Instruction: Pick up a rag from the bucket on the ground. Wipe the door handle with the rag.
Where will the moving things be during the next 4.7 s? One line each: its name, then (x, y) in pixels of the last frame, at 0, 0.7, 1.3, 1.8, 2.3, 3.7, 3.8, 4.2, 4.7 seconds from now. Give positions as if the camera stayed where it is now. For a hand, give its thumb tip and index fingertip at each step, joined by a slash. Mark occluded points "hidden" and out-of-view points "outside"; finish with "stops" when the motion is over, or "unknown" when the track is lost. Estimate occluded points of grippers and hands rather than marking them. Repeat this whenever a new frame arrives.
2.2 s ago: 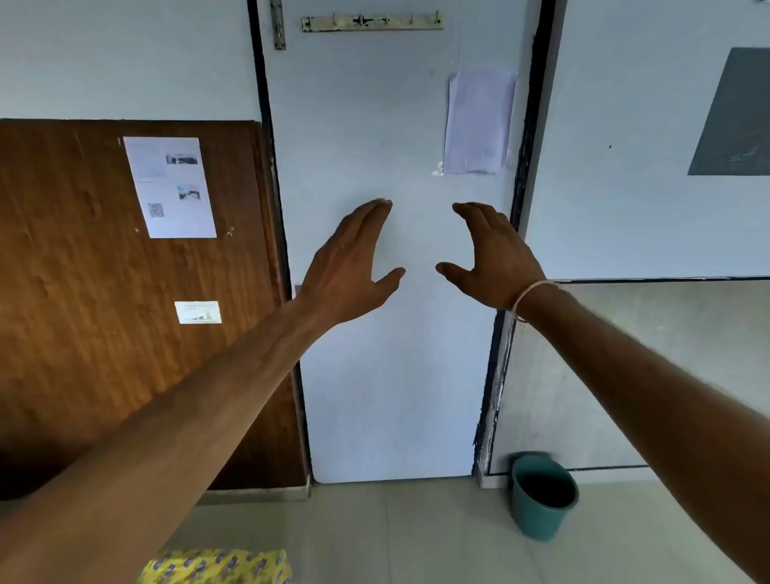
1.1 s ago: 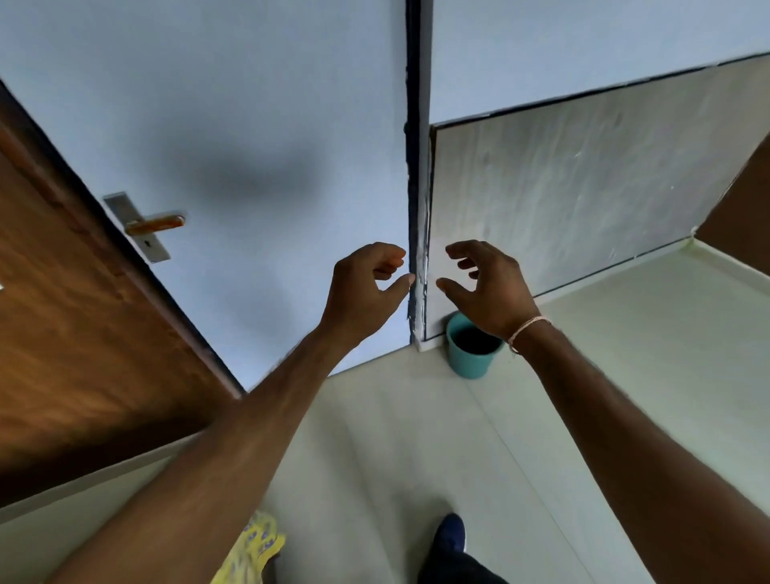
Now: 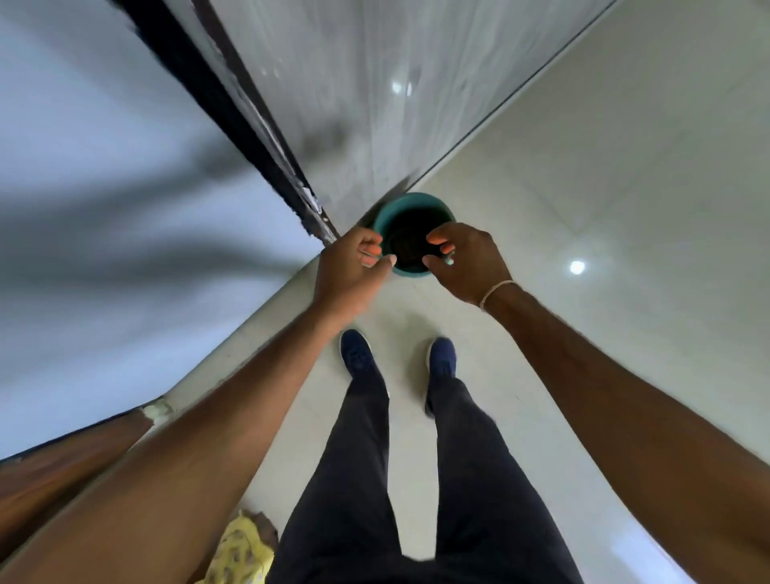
brown rag: hidden (403, 243) (399, 244) (423, 215) (452, 202) outside outside outside outside
left hand: (389, 259)/(379, 244) (386, 247)/(374, 237) (392, 245)/(381, 233) (403, 208)/(405, 219) (429, 208)/(436, 207) outside outside outside outside
right hand: (427, 262)/(431, 243) (410, 247)/(416, 242) (405, 240)/(409, 241) (425, 222)/(429, 226) (467, 205)/(473, 205) outside outside outside outside

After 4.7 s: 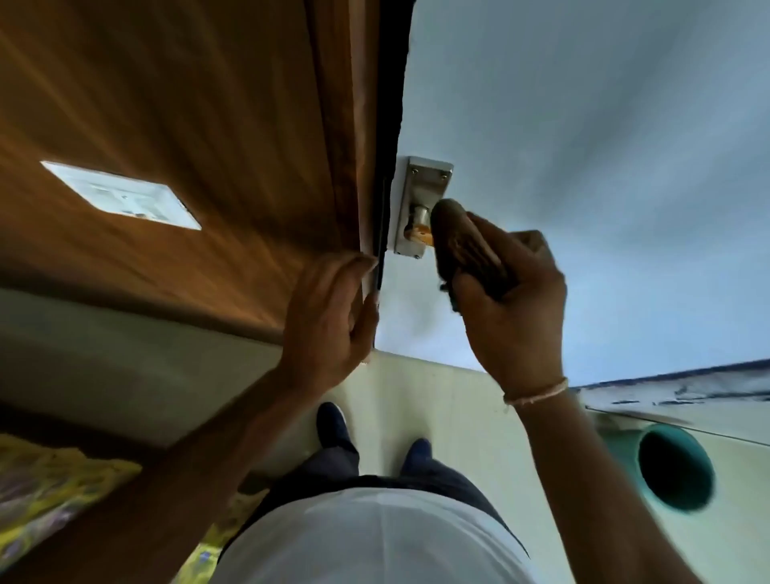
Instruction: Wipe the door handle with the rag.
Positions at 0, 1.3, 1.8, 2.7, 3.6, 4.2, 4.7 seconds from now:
brown rag: (464, 250) (445, 239) (492, 249) (500, 257) (414, 225) (455, 225) (465, 236)
left hand: (373, 290)/(363, 258) (376, 279)/(348, 207) (378, 279)/(349, 208) (374, 278)/(348, 208) (360, 276)/(344, 213) stops
right hand: (463, 277)/(464, 220) (450, 271)/(441, 223) (496, 269)/(487, 228) (511, 285)/(510, 232) (405, 236)/(410, 231) (445, 238)/(441, 220) (467, 247)/(464, 226)

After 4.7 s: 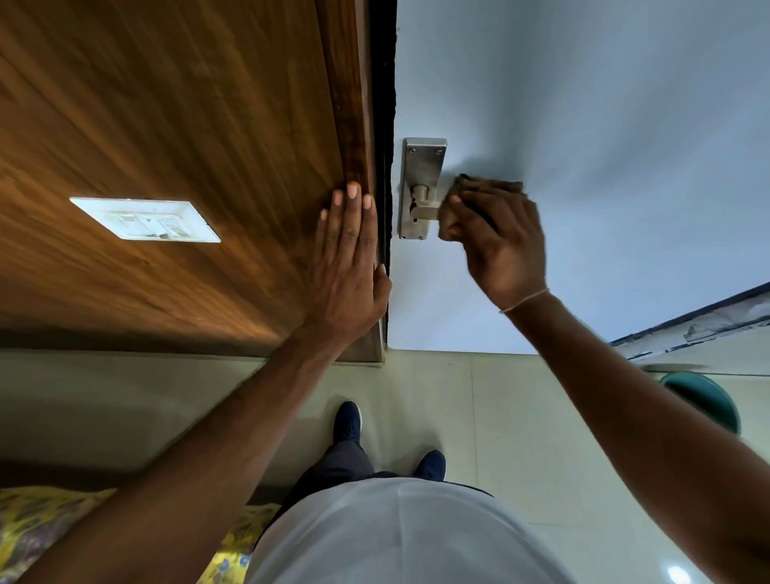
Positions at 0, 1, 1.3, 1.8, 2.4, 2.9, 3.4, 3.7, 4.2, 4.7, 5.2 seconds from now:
brown rag: (467, 202) (484, 200) (453, 194) (457, 198) (491, 222) (478, 248) (462, 224) (440, 222) (478, 218) (463, 216) (485, 209)
right hand: (471, 213)/(465, 193) (470, 212)/(474, 191) (434, 209)/(429, 191) (440, 210)/(436, 189) (482, 233)/(493, 208) (492, 254)/(471, 237) (461, 242)/(466, 210) (439, 244)/(445, 207) (471, 240)/(482, 196) (460, 248)/(458, 206) (496, 221)/(483, 195)

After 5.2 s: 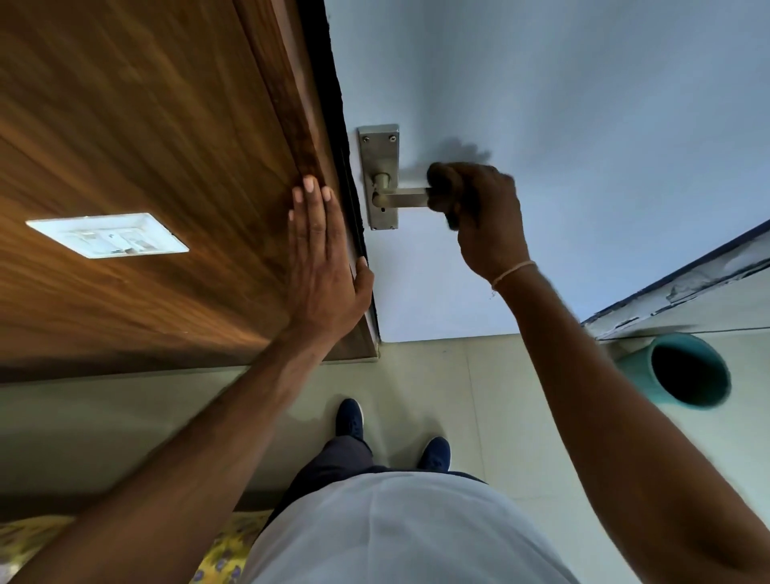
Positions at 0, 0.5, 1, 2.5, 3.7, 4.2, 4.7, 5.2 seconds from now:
brown rag: (448, 190) (420, 197) (382, 180) (382, 193) (452, 201) (381, 223) (394, 214) (454, 199)
left hand: (359, 256)/(318, 191) (357, 256)/(316, 192) (347, 252)/(315, 190) (350, 253)/(315, 191) (353, 254)/(316, 191) (351, 252)/(315, 191) (340, 260)/(315, 191) (343, 259)/(315, 190)
right hand: (460, 201)/(445, 177) (434, 195)/(417, 169) (363, 200)/(368, 212) (377, 196)/(368, 187) (451, 217)/(447, 191) (383, 235)/(382, 203) (405, 228)/(402, 195) (458, 212)/(476, 187)

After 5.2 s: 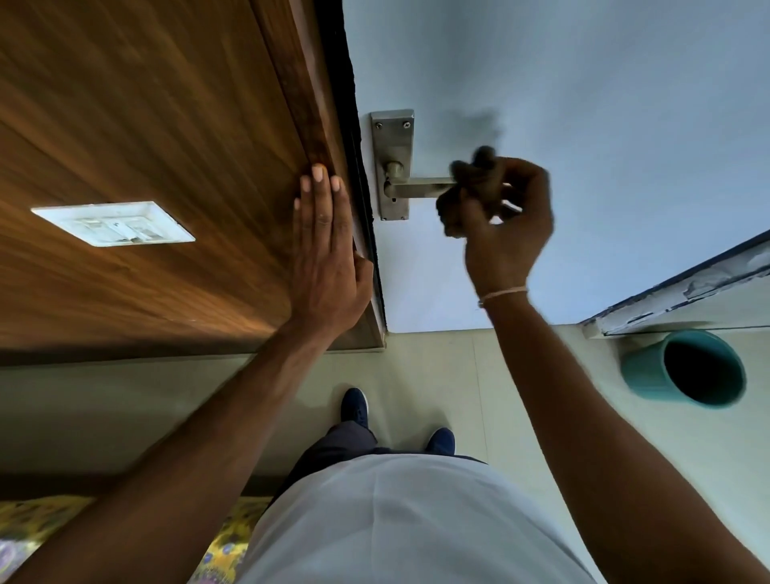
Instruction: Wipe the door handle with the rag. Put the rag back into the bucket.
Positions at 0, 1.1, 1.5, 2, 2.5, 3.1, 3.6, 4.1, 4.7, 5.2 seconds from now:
brown rag: (469, 190) (426, 188) (467, 194) (494, 197) (509, 241) (571, 296) (705, 382) outside outside outside
left hand: (352, 251)/(324, 180) (357, 251)/(327, 181) (356, 253)/(326, 182) (361, 254)/(329, 181) (444, 263)/(437, 206) (557, 263)/(555, 275) (698, 339)/(691, 348) outside outside outside
right hand: (473, 204)/(493, 177) (426, 204)/(422, 178) (459, 217)/(462, 173) (492, 217)/(487, 185) (527, 248)/(511, 232) (599, 293)/(571, 285) (748, 409)/(718, 389) outside outside outside

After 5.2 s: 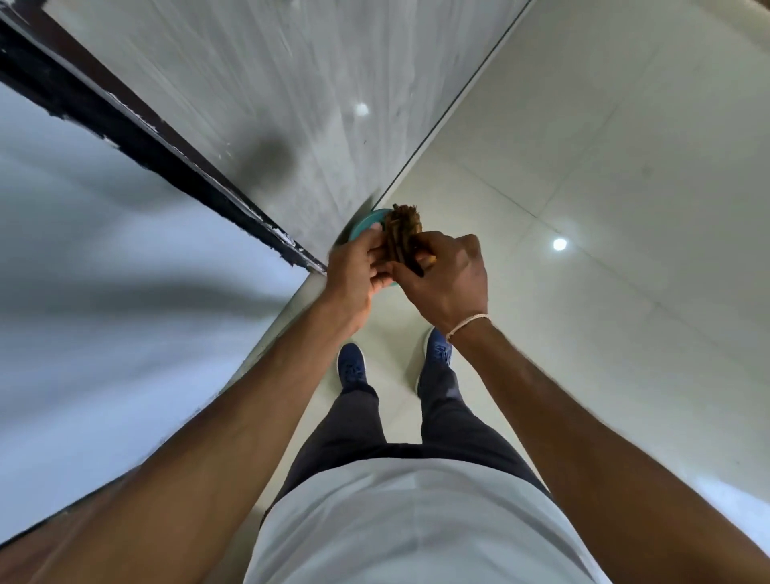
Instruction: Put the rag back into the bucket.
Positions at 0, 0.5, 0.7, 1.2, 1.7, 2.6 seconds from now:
brown rag: (404, 237) (412, 228) (395, 234) (395, 246) (382, 247) (378, 250)
left hand: (380, 235)/(396, 236) (392, 241)/(397, 238) (381, 238)/(397, 242) (350, 238)/(393, 249) (372, 265)/(363, 257) (370, 260)/(363, 246)
right hand: (399, 259)/(416, 249) (429, 226)/(425, 226) (400, 234)/(402, 236) (398, 251)/(402, 248) (386, 250)/(390, 250) (386, 254)/(385, 242)

